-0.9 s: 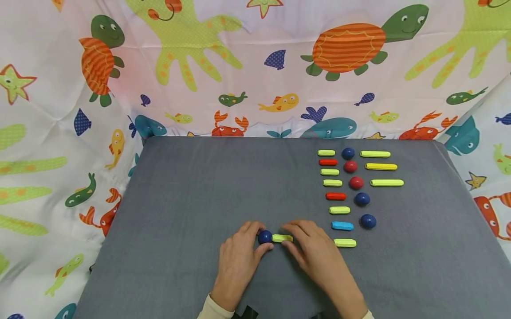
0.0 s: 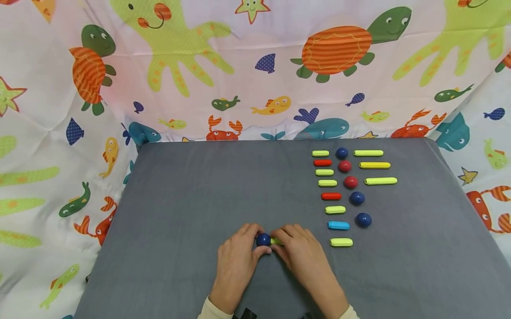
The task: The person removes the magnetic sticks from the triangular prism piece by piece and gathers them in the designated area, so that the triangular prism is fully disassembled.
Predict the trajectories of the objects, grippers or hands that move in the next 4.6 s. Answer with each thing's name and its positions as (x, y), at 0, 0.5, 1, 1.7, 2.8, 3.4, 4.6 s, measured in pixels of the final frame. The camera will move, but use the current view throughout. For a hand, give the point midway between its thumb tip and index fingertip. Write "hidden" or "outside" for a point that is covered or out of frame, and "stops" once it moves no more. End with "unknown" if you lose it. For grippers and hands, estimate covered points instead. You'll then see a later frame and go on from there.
short lime-green magnetic stick: (279, 241) (278, 241) (280, 242) (323, 253) (343, 263) hidden (347, 263)
left hand: (269, 242) (269, 242) (271, 241) (272, 239) (272, 239) (272, 238) (259, 240)
right hand: (272, 241) (272, 240) (275, 241) (317, 255) (337, 266) (316, 254) (265, 246)

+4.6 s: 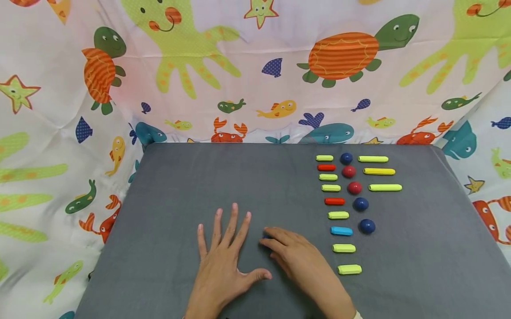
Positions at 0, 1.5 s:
right hand: (267, 249) (365, 241)

